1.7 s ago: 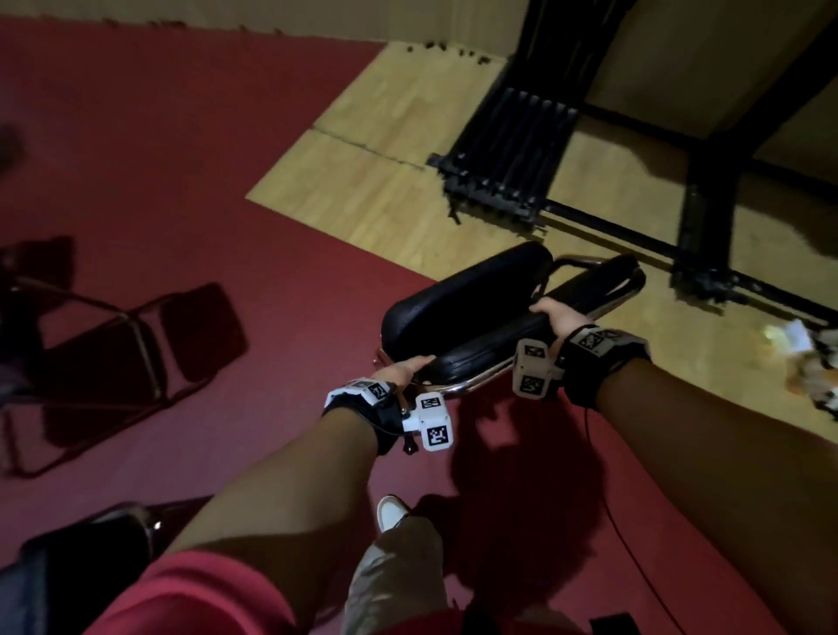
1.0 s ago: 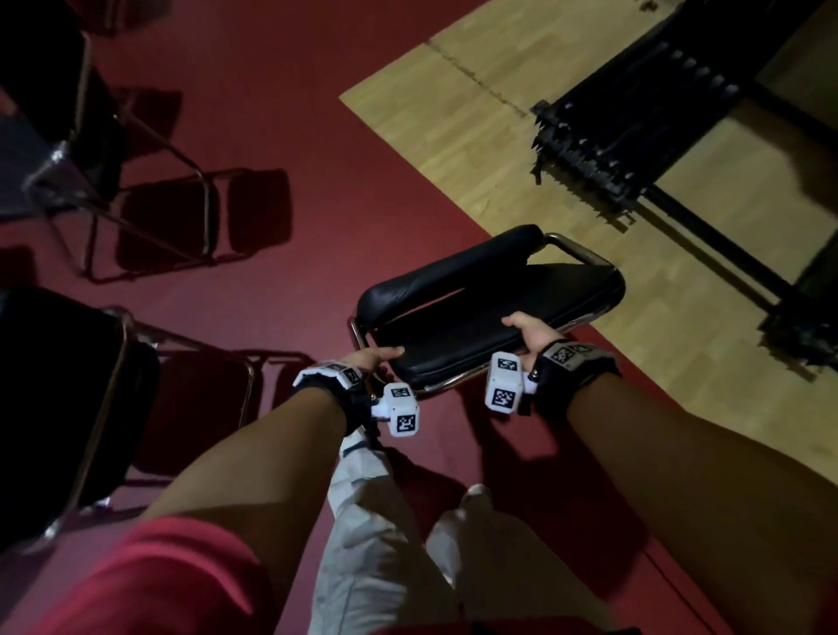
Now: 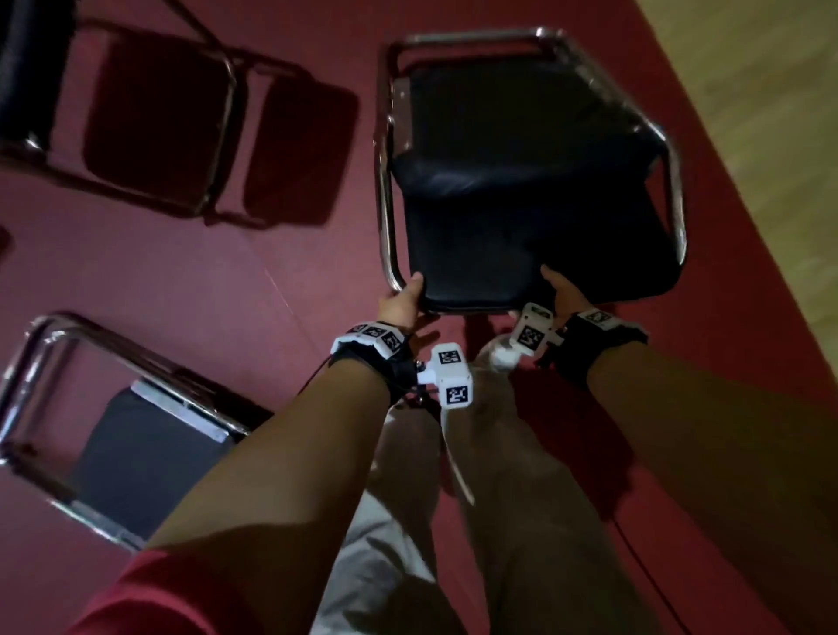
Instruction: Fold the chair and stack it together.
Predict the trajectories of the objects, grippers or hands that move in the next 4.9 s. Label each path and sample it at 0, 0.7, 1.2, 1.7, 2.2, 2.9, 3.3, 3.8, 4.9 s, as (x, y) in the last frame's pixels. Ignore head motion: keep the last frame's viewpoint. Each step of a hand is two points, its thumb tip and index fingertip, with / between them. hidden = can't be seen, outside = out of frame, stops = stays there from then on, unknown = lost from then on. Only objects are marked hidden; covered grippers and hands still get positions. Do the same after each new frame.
black padded folding chair with chrome frame: (524, 177) (515, 294) (505, 311) (503, 320) (502, 318) (387, 148) stops
left hand: (422, 274)/(420, 290) (465, 373)/(446, 380) (458, 375)/(442, 378) (453, 375)/(445, 374) (452, 375)/(447, 376) (446, 383)/(441, 383) (386, 414)/(386, 403) unknown
right hand: (533, 269)/(524, 282) (528, 363)/(513, 372) (511, 363)/(504, 381) (513, 372)/(514, 380) (508, 372)/(502, 378) (524, 368)/(518, 372) (615, 373)/(588, 370) unknown

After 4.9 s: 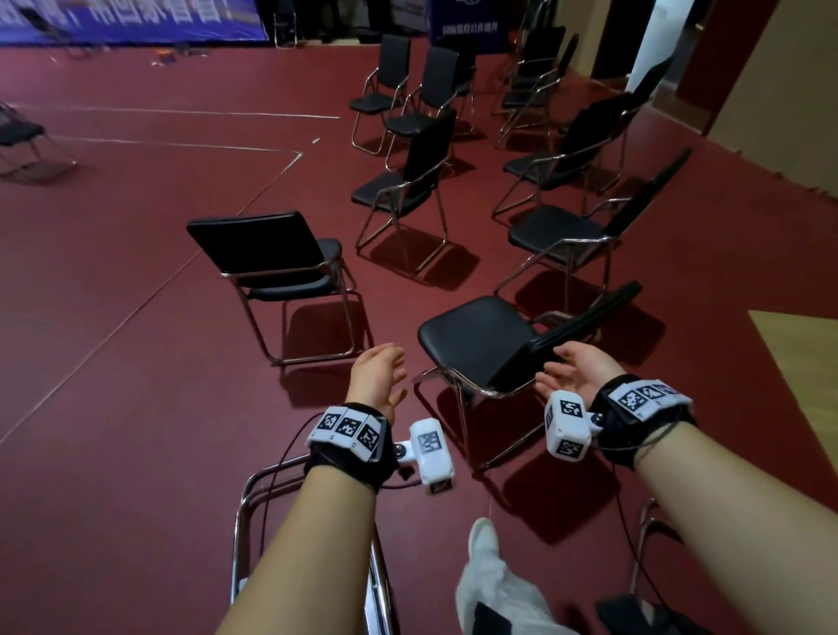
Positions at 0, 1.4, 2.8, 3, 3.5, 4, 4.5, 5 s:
black padded folding chair with chrome frame: (511, 347) (503, 338) (483, 336) (479, 343) (480, 366) (481, 367) (476, 360) (469, 340)
left hand: (400, 350)/(401, 346) (480, 273)/(483, 271) (424, 268)/(420, 269) (421, 280)/(415, 281) (417, 301)/(409, 296) (414, 304)/(407, 298) (450, 338)/(442, 340) (456, 369)/(454, 373)
right hand: (551, 350)/(546, 356) (520, 282)/(522, 284) (461, 273)/(464, 278) (450, 285)/(454, 281) (442, 313)/(450, 319) (439, 316)/(447, 322) (490, 335)/(503, 339) (498, 383)/(498, 390)

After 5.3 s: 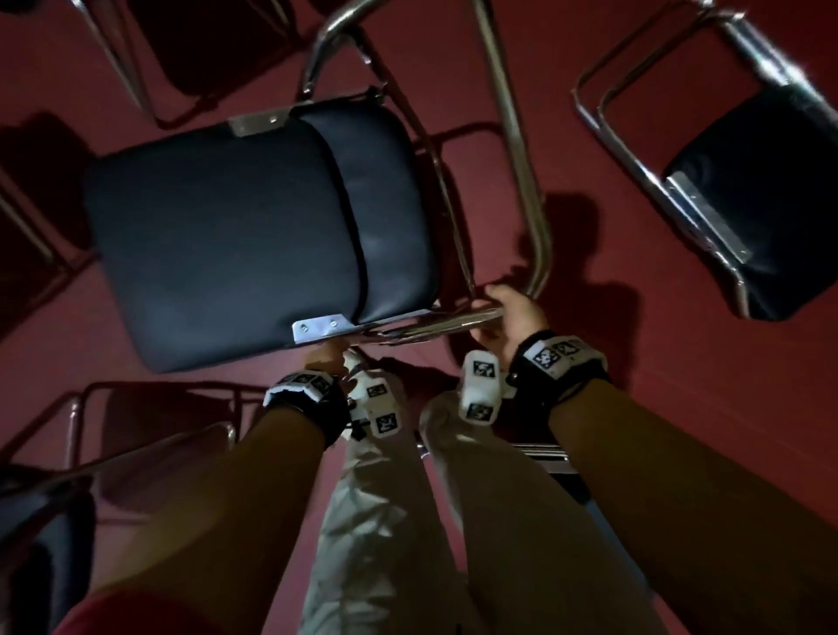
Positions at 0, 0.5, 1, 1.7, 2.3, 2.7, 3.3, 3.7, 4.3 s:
black padded folding chair with chrome frame: (295, 229) (278, 225) (281, 220) (291, 218) (344, 144) (378, 122) outside outside outside
left hand: (350, 339)/(355, 346) (264, 312)/(281, 325) (251, 314)/(275, 315) (261, 307)/(295, 308) (325, 237)/(321, 239) (361, 219)/(320, 220) (474, 112)/(366, 101) (520, 50)/(401, 37) (507, 86)/(410, 41)
right hand: (482, 289)/(478, 298) (494, 291)/(487, 291) (504, 290)/(492, 288) (540, 280)/(529, 280) (590, 297)/(583, 300) (611, 309)/(601, 310) (722, 221)/(732, 218) (820, 217)/(802, 214) outside/(812, 214)

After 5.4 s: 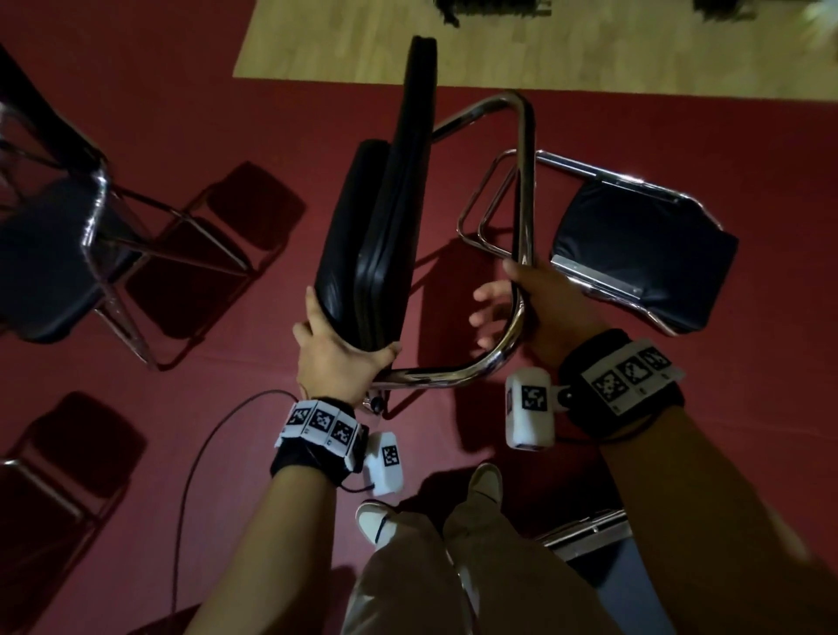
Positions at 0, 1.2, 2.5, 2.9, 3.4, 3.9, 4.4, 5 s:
black padded folding chair with chrome frame: (389, 242) (416, 219) (354, 222) (295, 205) (169, 189) (173, 211) (273, 256) (449, 338)
left hand: (399, 345)/(310, 287) (398, 327)/(362, 269) (294, 319)/(291, 342) (211, 273)/(222, 295) (94, 271)/(124, 284) (97, 303)/(126, 310) (240, 381)/(252, 381) (463, 442)/(486, 424)
right hand: (496, 262)/(496, 263) (426, 188)/(422, 205) (352, 133)/(405, 189) (319, 146)/(341, 176) (174, 120)/(153, 108) (165, 150)/(163, 152) (261, 208)/(285, 217) (504, 320)/(516, 326)

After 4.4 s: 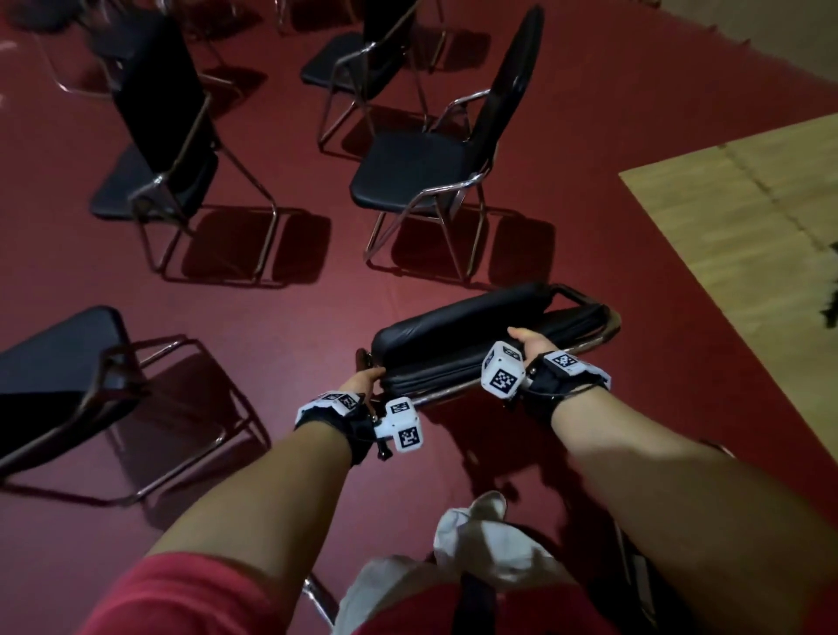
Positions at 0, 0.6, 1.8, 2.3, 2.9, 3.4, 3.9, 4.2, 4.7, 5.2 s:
black padded folding chair with chrome frame: (478, 340) (487, 517) (526, 595) (514, 597) (511, 592) (498, 472) stops
left hand: (384, 373)/(387, 379) (412, 559)/(434, 573) outside outside outside outside outside outside outside (174, 312)/(175, 309)
right hand: (504, 330)/(506, 350) (528, 552)/(529, 567) outside outside outside outside outside outside (264, 592)/(259, 616) (323, 267)/(317, 274)

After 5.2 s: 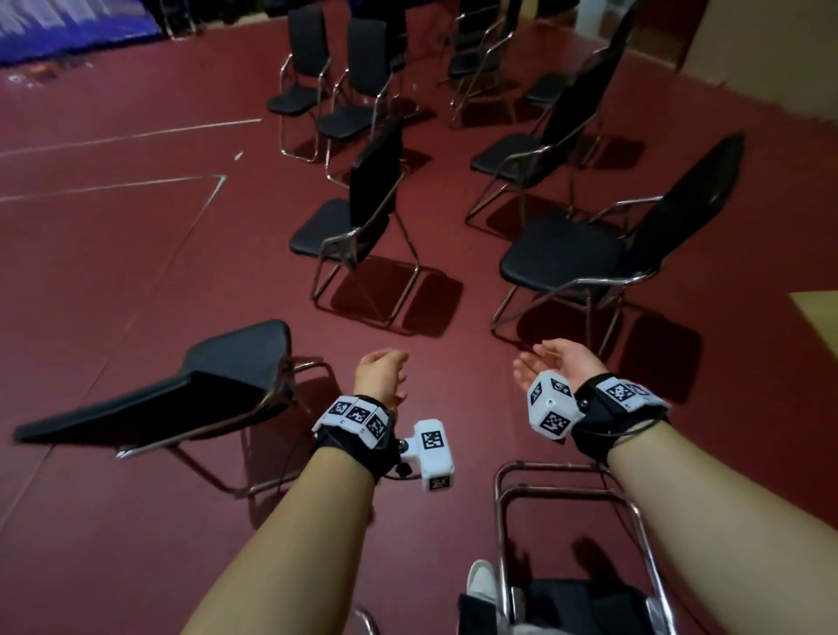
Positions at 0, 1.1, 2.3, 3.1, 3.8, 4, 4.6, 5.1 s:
black padded folding chair with chrome frame: (596, 255) (596, 255) (629, 248) (577, 229) (555, 273) (553, 281) (550, 296) (549, 285)
left hand: (407, 354)/(405, 351) (597, 149)/(596, 146) (674, 151)/(676, 149) (582, 145)/(583, 154) (500, 200)/(497, 209) (488, 218)/(485, 221) (483, 244)/(474, 248) (480, 259)/(469, 264)
right hand: (538, 345)/(535, 350) (695, 164)/(688, 163) (734, 180)/(723, 179) (584, 153)/(596, 154) (514, 212)/(522, 214) (515, 236)/(521, 236) (508, 255)/(512, 253) (507, 250)/(514, 252)

